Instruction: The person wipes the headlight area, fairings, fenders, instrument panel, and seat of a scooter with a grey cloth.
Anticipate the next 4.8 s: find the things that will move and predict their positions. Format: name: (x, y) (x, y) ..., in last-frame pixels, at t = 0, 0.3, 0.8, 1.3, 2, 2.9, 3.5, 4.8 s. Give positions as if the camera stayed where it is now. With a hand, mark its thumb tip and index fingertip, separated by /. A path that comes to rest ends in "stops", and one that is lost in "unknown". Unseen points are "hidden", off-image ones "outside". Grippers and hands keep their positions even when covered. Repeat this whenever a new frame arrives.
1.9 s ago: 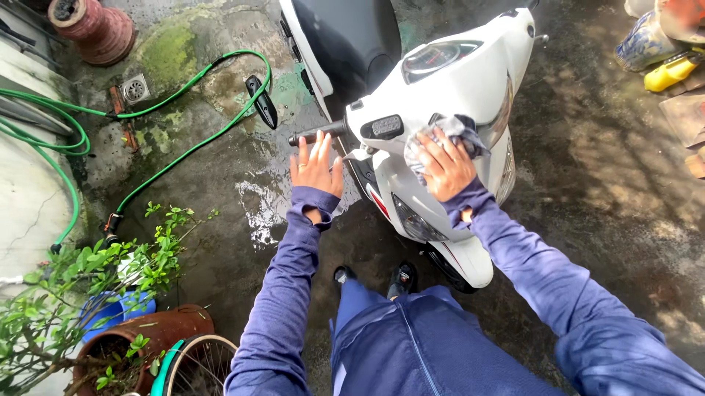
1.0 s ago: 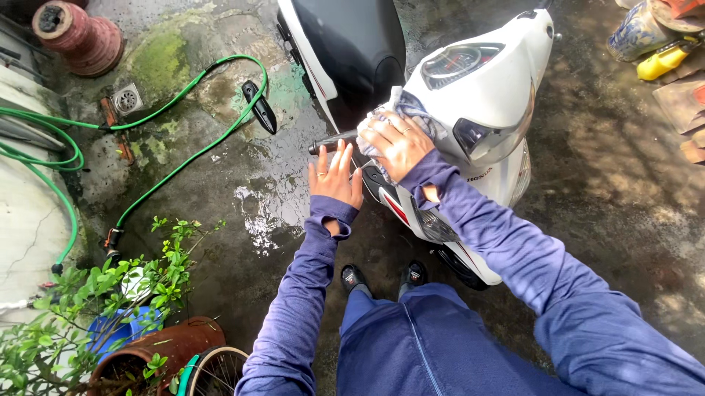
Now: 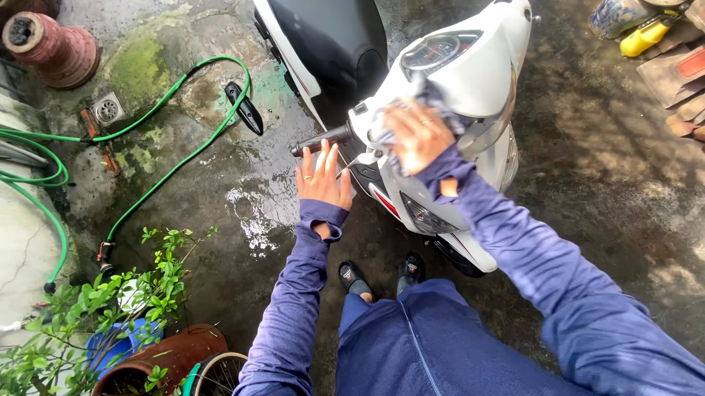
grey cloth with blue stripes: (416, 116) (420, 117) (413, 120) (373, 121) (382, 128) (374, 104) (381, 110) (399, 88)
left hand: (346, 171)/(334, 146) (345, 172)/(335, 147) (344, 173)/(334, 147) (341, 172)/(332, 149) (322, 154)/(324, 143) (378, 66)/(403, 48) (419, 61)/(450, 53) (442, 40)/(473, 43)
right hand: (384, 145)/(378, 116) (395, 146)/(388, 117) (378, 152)/(369, 121) (348, 153)/(336, 133) (359, 139)/(368, 114) (368, 98)/(388, 80) (372, 91)/(397, 77) (391, 70)/(420, 50)

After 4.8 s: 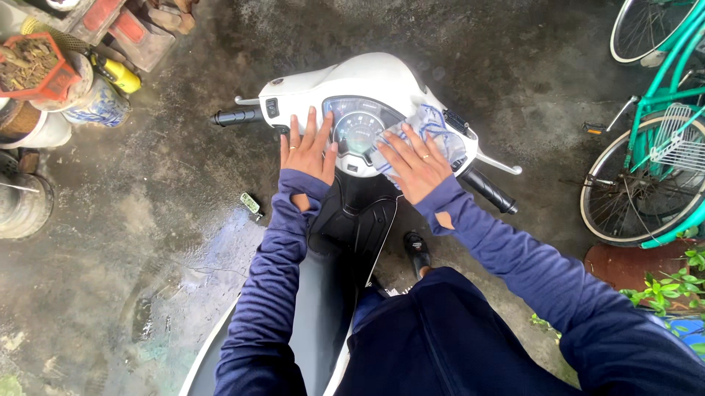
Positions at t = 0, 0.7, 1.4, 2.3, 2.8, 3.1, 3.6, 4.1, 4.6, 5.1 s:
grey cloth with blue stripes: (421, 141) (395, 132) (373, 120) (421, 141) (370, 107) (315, 95) (343, 97) (392, 110) (426, 134) (433, 136)
left hand: (334, 145)/(330, 113) (331, 143)/(329, 114) (329, 143)/(328, 115) (331, 143)/(330, 116) (336, 155)/(330, 125) (337, 167)/(333, 148) (338, 169)/(331, 143) (338, 169)/(331, 140) (338, 149)/(328, 119) (339, 142)/(329, 112)
right hand: (389, 172)/(377, 143) (363, 159)/(352, 128) (346, 148)/(335, 119) (399, 156)/(395, 127) (345, 116)/(332, 85) (290, 106)/(277, 76) (320, 114)/(304, 89) (364, 116)/(350, 87) (400, 140)/(397, 110) (407, 148)/(403, 119)

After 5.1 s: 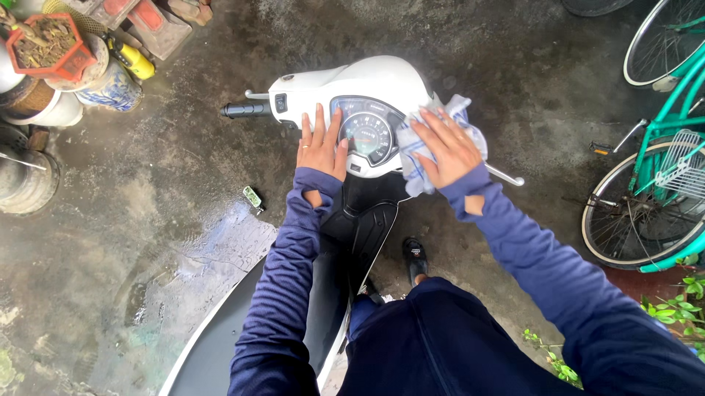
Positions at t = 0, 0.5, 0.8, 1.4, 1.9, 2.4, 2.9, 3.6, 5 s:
grey cloth with blue stripes: (439, 142) (449, 153) (453, 161) (419, 149) (388, 154) (358, 136) (343, 130) (327, 113) (345, 103)
left hand: (346, 141)/(338, 111) (344, 138)/(339, 110) (342, 139)/(338, 111) (334, 139)/(337, 113) (307, 131)/(297, 106) (282, 113)/(274, 90) (277, 115)/(276, 92) (271, 111)/(273, 91) (268, 112)/(274, 92)
right hand: (413, 152)/(411, 123) (431, 164)/(426, 136) (434, 178)/(425, 153) (402, 178)/(381, 160) (374, 186)/(350, 165) (336, 162)/(318, 141) (323, 147)/(306, 125) (313, 137)/(293, 114) (329, 98)/(317, 73)

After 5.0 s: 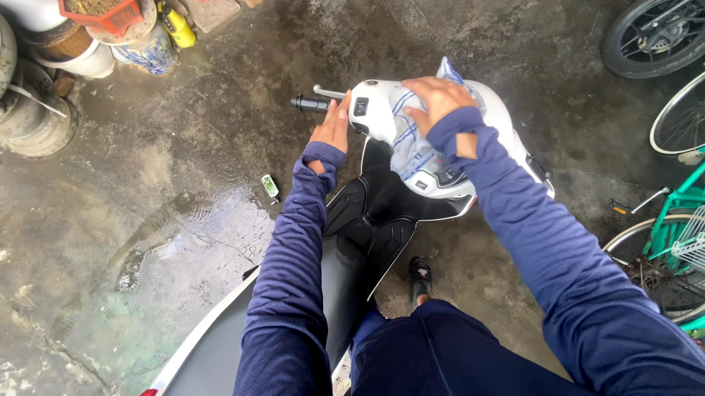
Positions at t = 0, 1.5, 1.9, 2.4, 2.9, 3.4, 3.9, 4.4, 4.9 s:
grey cloth with blue stripes: (424, 119) (477, 151) (477, 137) (494, 158) (512, 178) (515, 223) (421, 283) (340, 314) (311, 296)
left hand: (344, 111)/(350, 92) (344, 107)/(346, 91) (343, 107)/(343, 92) (343, 112)/(341, 92) (430, 158)/(436, 127) (424, 207)/(421, 177) (358, 312)/(340, 292) (301, 368)/(279, 347) (303, 378)/(281, 352)
right hand: (409, 110)/(403, 83) (489, 133)/(496, 103) (488, 112)/(494, 87) (504, 139)/(511, 113) (494, 173)/(503, 146) (513, 220)/(518, 192) (426, 274)/(418, 251) (334, 318)/(323, 299) (290, 297)/(283, 280)

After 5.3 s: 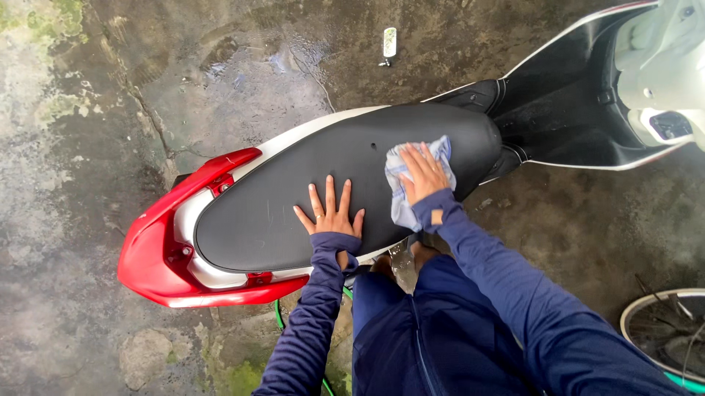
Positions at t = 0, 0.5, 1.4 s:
grey cloth with blue stripes: (418, 178) (399, 187) (389, 171)
right hand: (400, 174)/(399, 151) (382, 189)/(375, 168) (372, 174)/(365, 150)

